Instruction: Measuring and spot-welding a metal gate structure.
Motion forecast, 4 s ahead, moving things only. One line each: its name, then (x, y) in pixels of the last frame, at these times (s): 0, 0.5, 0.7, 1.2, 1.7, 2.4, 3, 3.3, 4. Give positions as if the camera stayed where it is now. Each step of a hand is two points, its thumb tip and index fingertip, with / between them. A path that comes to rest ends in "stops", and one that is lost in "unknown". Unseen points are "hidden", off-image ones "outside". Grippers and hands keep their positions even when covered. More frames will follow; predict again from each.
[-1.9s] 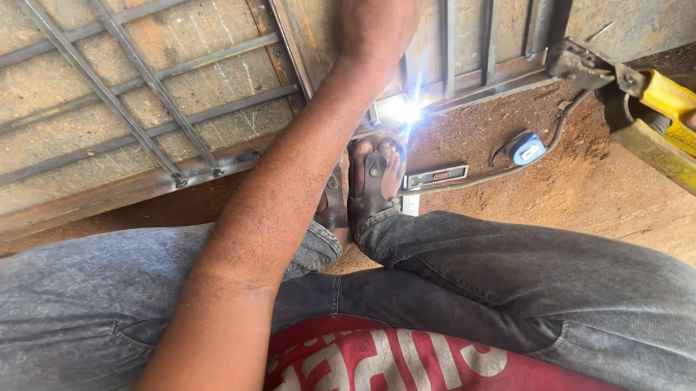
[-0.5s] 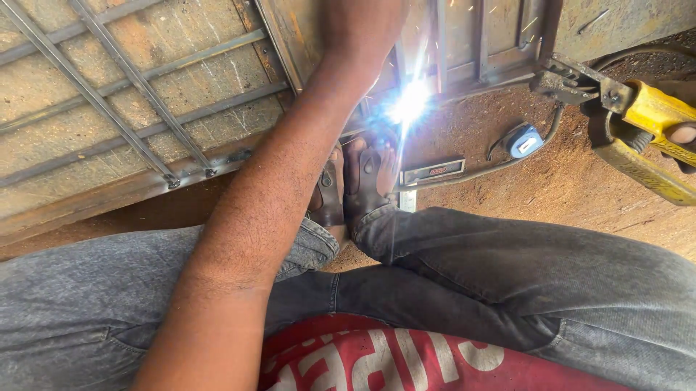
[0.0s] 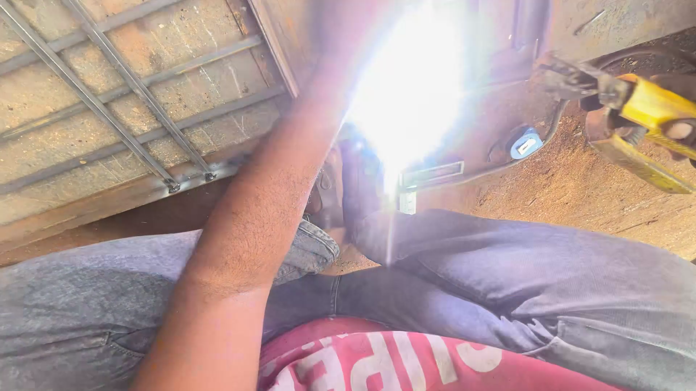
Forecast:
yellow welding electrode holder: hidden outside (694, 4) outside stops
blue tape measure: (525, 144) (525, 144) (525, 144) (524, 139) (529, 115) (547, 100) (572, 40) (564, 31) (552, 24)
left hand: outside/(374, 6) outside outside (427, 25)/outside (497, 114)/(493, 104) (514, 125)/(518, 85) (425, 62)/(426, 26) outside outside

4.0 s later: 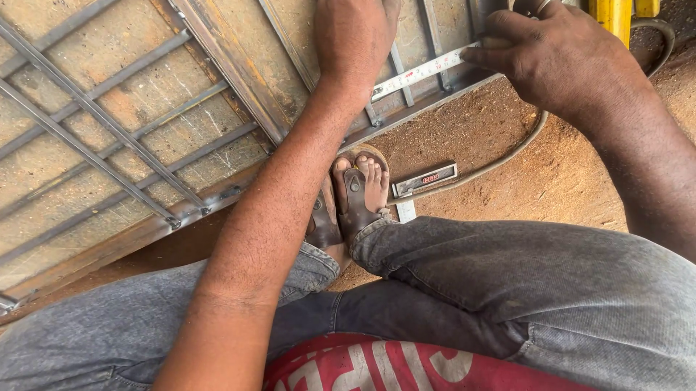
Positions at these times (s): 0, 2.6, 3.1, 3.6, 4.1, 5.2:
yellow welding electrode holder: (614, 16) (614, 16) (614, 16) (614, 16) (614, 16) outside
blue tape measure: (498, 46) hidden hidden hidden (479, 166) (476, 147)
left hand: outside (376, 1)/(369, 14) (377, 7)/(370, 18) (370, 7)/(362, 17) outside outside

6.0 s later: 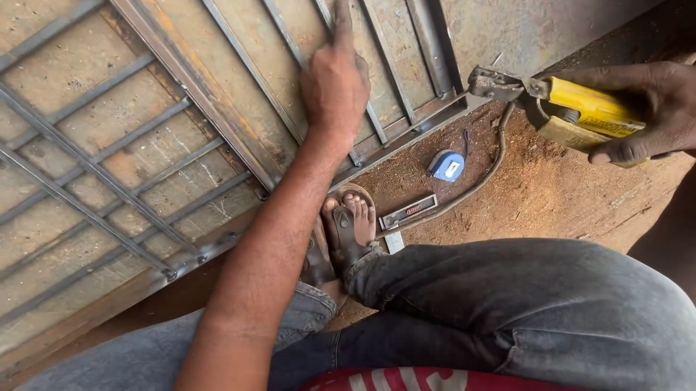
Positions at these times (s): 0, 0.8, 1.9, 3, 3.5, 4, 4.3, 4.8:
yellow welding electrode holder: (576, 103) (577, 92) hidden hidden (579, 115) (575, 122) (668, 32) (540, 71)
left hand: (355, 55)/outside (358, 51)/(342, 5) (356, 48)/(344, 18) (354, 48)/(346, 27) (356, 50)/(349, 30) (346, 65)/outside (353, 52)/outside (350, 75)/(332, 14)
right hand: (597, 163)/(559, 87) (591, 137)/(569, 75) unknown

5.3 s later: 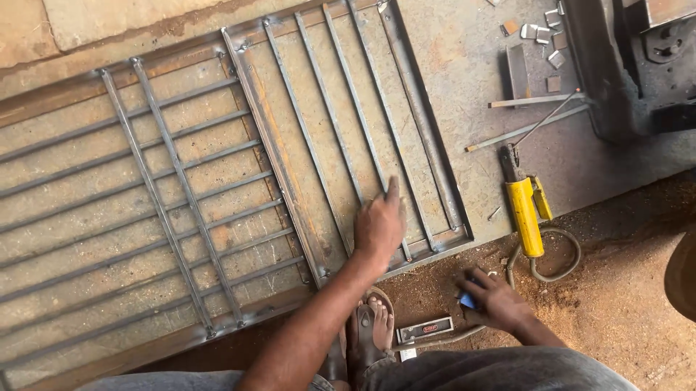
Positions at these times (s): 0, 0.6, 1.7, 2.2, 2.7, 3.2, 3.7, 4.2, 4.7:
blue tape measure: (470, 299) (453, 199) (355, 43) hidden hidden hidden hidden hidden (449, 74)
left hand: (403, 207)/(395, 179) (452, 191)/(446, 165) (341, 46)/(345, 59) (353, 75)/(332, 58) (358, 76)/(331, 55) (353, 85)/(328, 62) (353, 82)/(328, 61) (349, 87)/(329, 63) (338, 84)/(318, 57)
right hand: (465, 312)/(455, 279) (465, 191)/(458, 178) (372, 63)/(339, 35) unknown

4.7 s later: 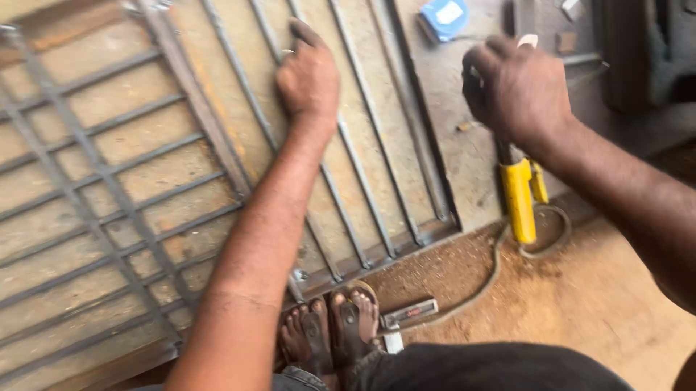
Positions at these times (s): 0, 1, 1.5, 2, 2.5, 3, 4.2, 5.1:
yellow welding electrode holder: (518, 193) (429, 32) (394, 39) (383, 47) (386, 49) (385, 48) outside outside
blue tape measure: (445, 17) (445, 17) (445, 17) (445, 17) (445, 17) (445, 17) (445, 17) (346, 60)
left hand: (316, 52)/(291, 21) (331, 64)/(308, 32) (332, 64)/(308, 37) (330, 63)/(309, 40) (326, 63)/(306, 39) (330, 64)/(308, 39) (331, 69)/(312, 41) (366, 74)/(360, 67)
right hand: (472, 78)/(478, 63) (445, 41)/(446, 11) (411, 48)/(412, 19) (402, 57)/(401, 33) (403, 54)/(406, 29) (404, 56)/(409, 32) (508, 13)/outside (371, 77)/(363, 36)

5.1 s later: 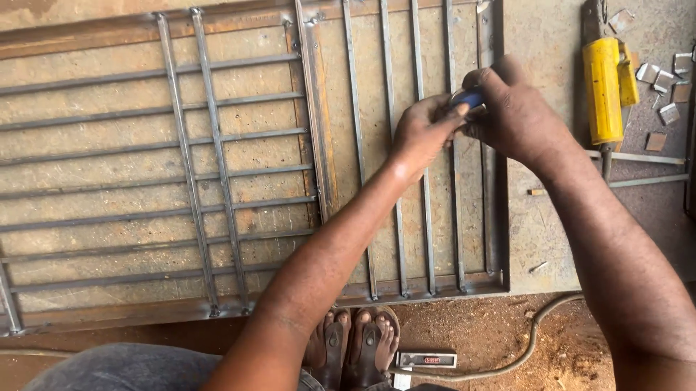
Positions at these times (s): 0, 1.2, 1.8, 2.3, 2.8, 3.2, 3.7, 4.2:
yellow welding electrode holder: (604, 81) (604, 81) (604, 81) (604, 81) (604, 81) (604, 81) (604, 81) (635, 88)
blue tape measure: (468, 101) hidden hidden hidden hidden hidden (503, 63) (452, 196)
left hand: (467, 114)/(460, 105) (404, 85)/(391, 87) (401, 83)/(387, 77) (400, 84)/(386, 76) (399, 83)/(385, 74) stops
right hand: (471, 118)/(478, 79) (493, 26)/(456, 15) (491, 34)/(468, 23) (488, 35)/(466, 22) (514, 26)/(511, 14) (523, 28)/(520, 13) (503, 79)/(484, 43) (600, 112)/(652, 83)

